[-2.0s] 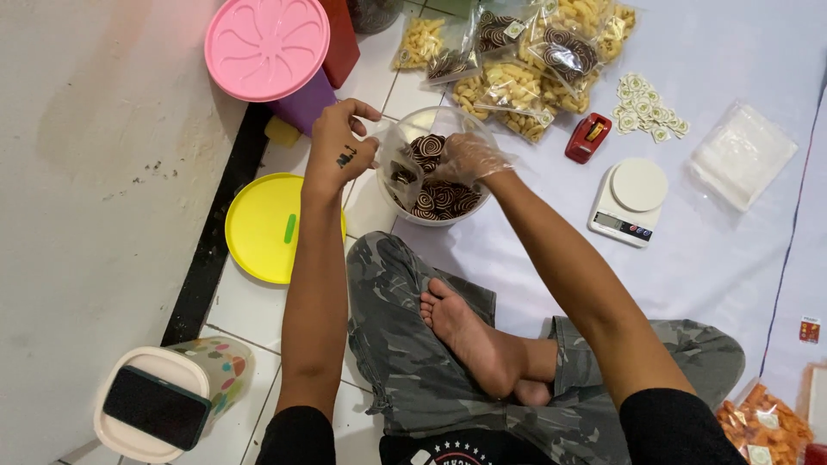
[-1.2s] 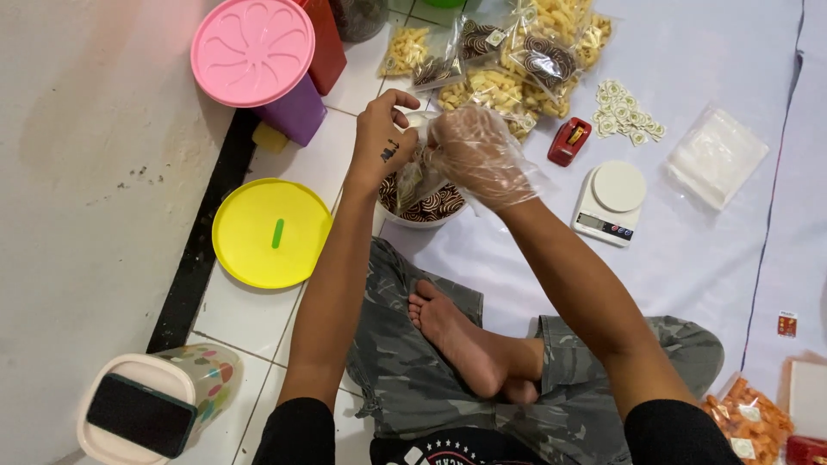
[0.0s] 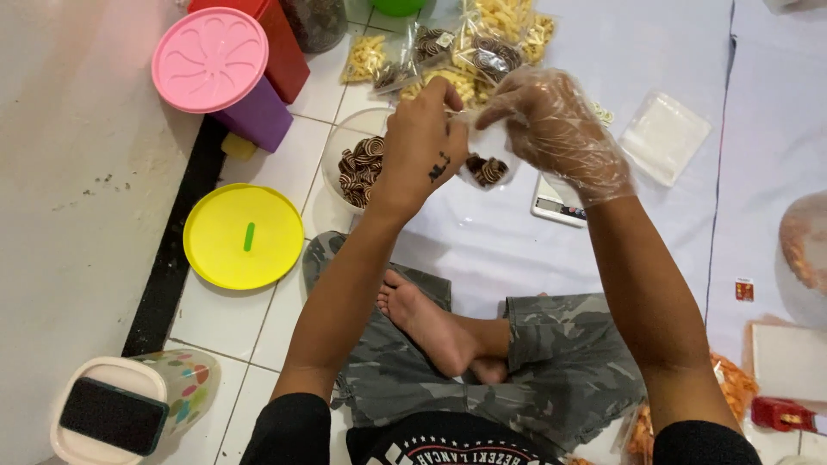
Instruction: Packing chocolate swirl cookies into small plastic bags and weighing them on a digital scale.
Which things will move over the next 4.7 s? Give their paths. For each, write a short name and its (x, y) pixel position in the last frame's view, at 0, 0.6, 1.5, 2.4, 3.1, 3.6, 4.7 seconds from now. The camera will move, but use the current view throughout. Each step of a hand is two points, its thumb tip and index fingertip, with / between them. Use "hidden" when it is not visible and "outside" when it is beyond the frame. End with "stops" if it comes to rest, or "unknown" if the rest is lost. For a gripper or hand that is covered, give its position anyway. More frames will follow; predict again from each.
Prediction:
clear plastic bag of swirl cookies: (485, 158) (524, 185) (567, 175) (567, 175) (568, 174) (534, 244) (501, 217)
left hand: (449, 125)/(451, 111) (489, 178)/(488, 169) (548, 209)/(548, 199) (537, 243)/(518, 211) (524, 248)/(510, 220) (520, 239)/(530, 195) (500, 246)/(496, 204)
right hand: (513, 115)/(480, 128) (583, 182)/(561, 163) (591, 215)/(588, 201) (591, 247)/(587, 241) (600, 168)/(591, 157) (638, 230)/(615, 223) (527, 223)/(534, 213)

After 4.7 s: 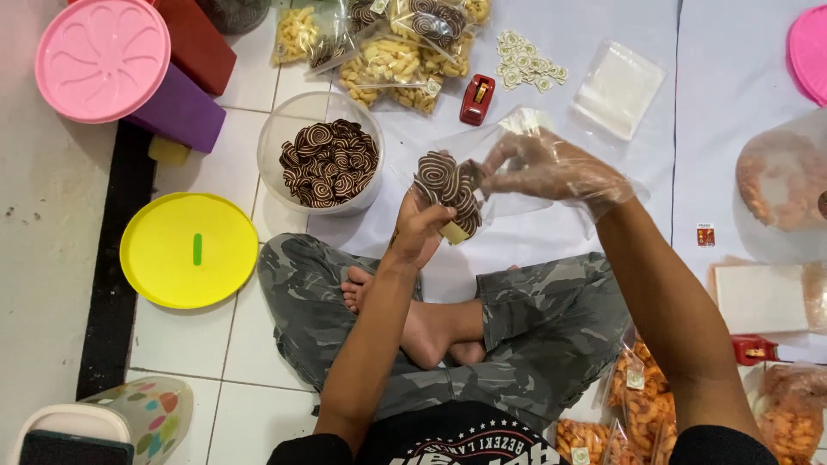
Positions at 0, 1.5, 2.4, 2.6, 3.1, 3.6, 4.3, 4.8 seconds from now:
clear plastic bag of swirl cookies: (455, 185) (459, 203) (394, 230) (359, 231) (449, 171) (531, 138) stops
few chocolate swirl cookies: hidden (471, 179) (355, 122) hidden hidden hidden hidden hidden
left hand: (455, 215)/(447, 171) (439, 202)/(458, 163) (364, 212)/(398, 206) (341, 214)/(372, 198) (401, 162)/(442, 150) (543, 158)/(499, 131) (506, 190)/(484, 168) (498, 223)/(471, 197)
right hand: (477, 187)/(486, 176) (479, 209)/(484, 204) (352, 121)/(364, 123) (325, 137)/(336, 143) (490, 167)/(494, 175) (555, 112)/(551, 119) (535, 175)/(545, 156) (536, 206)/(563, 184)

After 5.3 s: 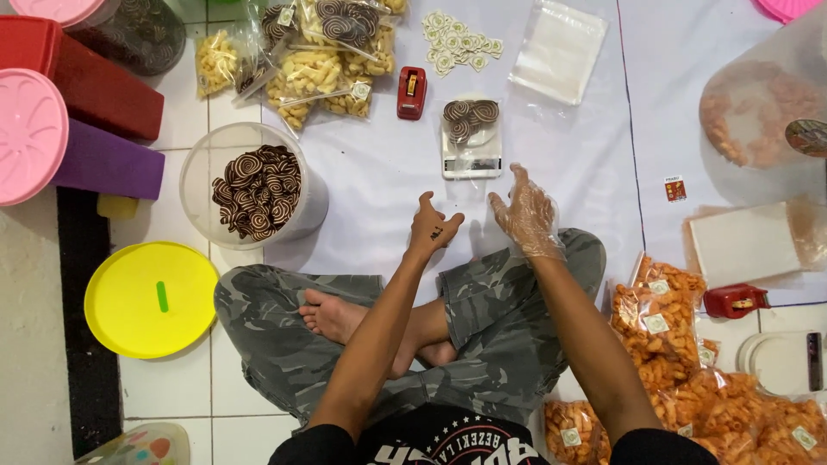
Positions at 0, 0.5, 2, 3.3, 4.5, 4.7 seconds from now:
clear plastic bag of swirl cookies: (470, 124) (470, 124) (461, 218) (426, 234) (427, 220) (427, 221)
left hand: (458, 216)/(429, 198) (460, 214)/(431, 198) (445, 211)/(464, 189) (432, 228)/(417, 204) (403, 214)/(398, 190) (398, 212)/(400, 192)
right hand: (495, 196)/(512, 169) (492, 188)/(522, 170) (522, 153)/(546, 152) (453, 171)/(458, 157) (508, 221)/(507, 159) (496, 229)/(494, 215)

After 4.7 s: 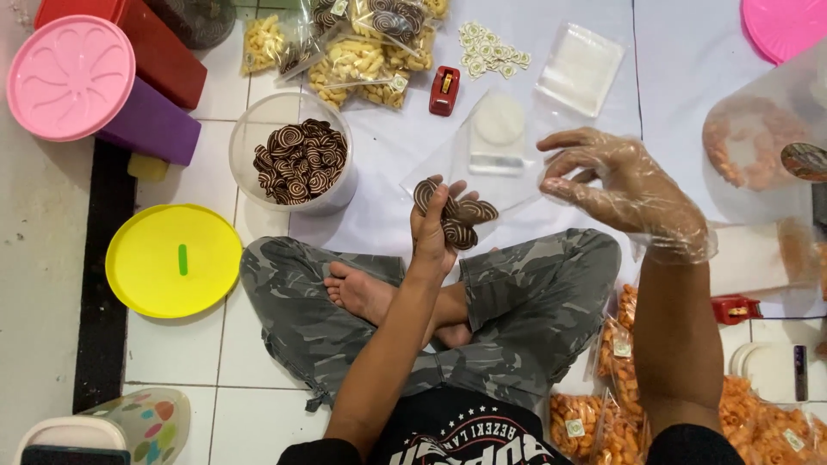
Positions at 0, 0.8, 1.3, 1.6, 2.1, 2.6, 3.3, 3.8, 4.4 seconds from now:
clear plastic bag of swirl cookies: (465, 203) (475, 218) (470, 204) (473, 209) (503, 187) (503, 190) (491, 169) (497, 176) (482, 178)
left hand: (440, 191)/(438, 178) (460, 208)/(462, 190) (452, 209)/(491, 213) (453, 216)/(505, 225) (453, 226)/(451, 167) (432, 168)/(444, 175) (425, 159)/(437, 166) (463, 167)/(441, 129) (443, 144)/(448, 120)
right hand: (550, 195)/(546, 185) (528, 144)/(530, 130) (560, 113)/(535, 96) (529, 197)/(505, 145) (548, 156)/(534, 170) (591, 148)/(565, 148) (586, 189)/(551, 136) (552, 137)/(549, 129) (559, 145)/(560, 120)

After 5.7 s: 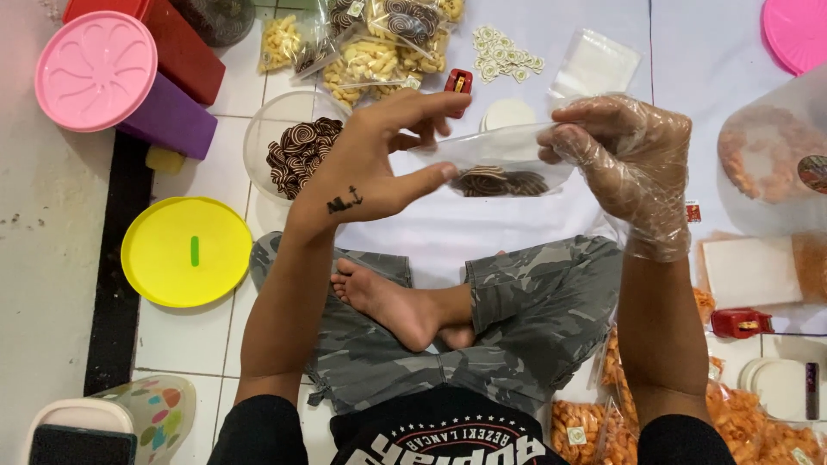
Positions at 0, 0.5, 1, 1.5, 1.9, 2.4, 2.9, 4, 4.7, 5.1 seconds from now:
clear plastic bag of swirl cookies: (501, 165) (492, 178) (484, 177) (487, 166) (484, 158) (477, 172) (484, 176) (477, 164) stops
left hand: (449, 176)/(469, 104) (480, 152)/(478, 152) (467, 147)/(470, 140) (447, 135)/(461, 120) (422, 147)/(460, 129) (447, 143)/(456, 123) (423, 147)/(457, 110) (428, 143)/(460, 115) (447, 129)/(452, 91) (437, 118)/(458, 115)
right hand: (553, 142)/(563, 115) (548, 156)/(556, 114) (546, 153)/(550, 134) (570, 146)/(573, 128) (555, 153)/(569, 131) (562, 154)/(577, 128) (575, 157)/(577, 136) (553, 140)/(567, 93) (549, 162)/(553, 131) (536, 129)/(538, 122)

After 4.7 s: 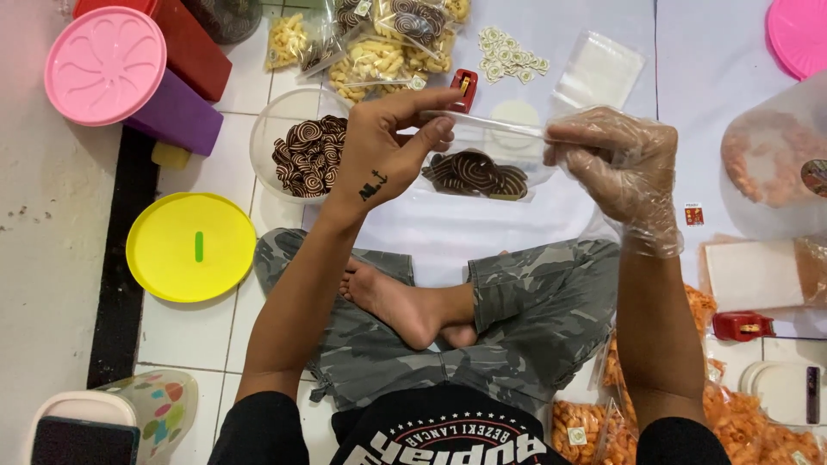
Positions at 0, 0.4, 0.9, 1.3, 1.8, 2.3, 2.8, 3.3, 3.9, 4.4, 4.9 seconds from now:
clear plastic bag of swirl cookies: (481, 161) (479, 164) (482, 159) (480, 158) (480, 166) (488, 165) (520, 170) (522, 167) (517, 171) stops
red tape dispenser: (463, 90) (463, 90) (463, 90) (463, 90) (463, 90) (463, 90) (463, 90) (471, 103) (455, 125) (458, 117) (460, 117)
left hand: (453, 129)/(459, 90) (444, 117)/(464, 115) (450, 138)/(460, 113) (457, 125)/(471, 111) (452, 117)/(466, 114) (477, 129)/(477, 108) (482, 117)/(447, 100) (463, 133)/(453, 130) (445, 139)/(449, 145) stops
right hand: (555, 163)/(559, 132) (542, 130)/(544, 122) (547, 136)/(548, 131) (538, 147)/(544, 107) (528, 138)/(527, 142) (521, 160)/(518, 156) (545, 174)/(544, 172) (549, 169)/(544, 167) (546, 171)/(540, 170) stops

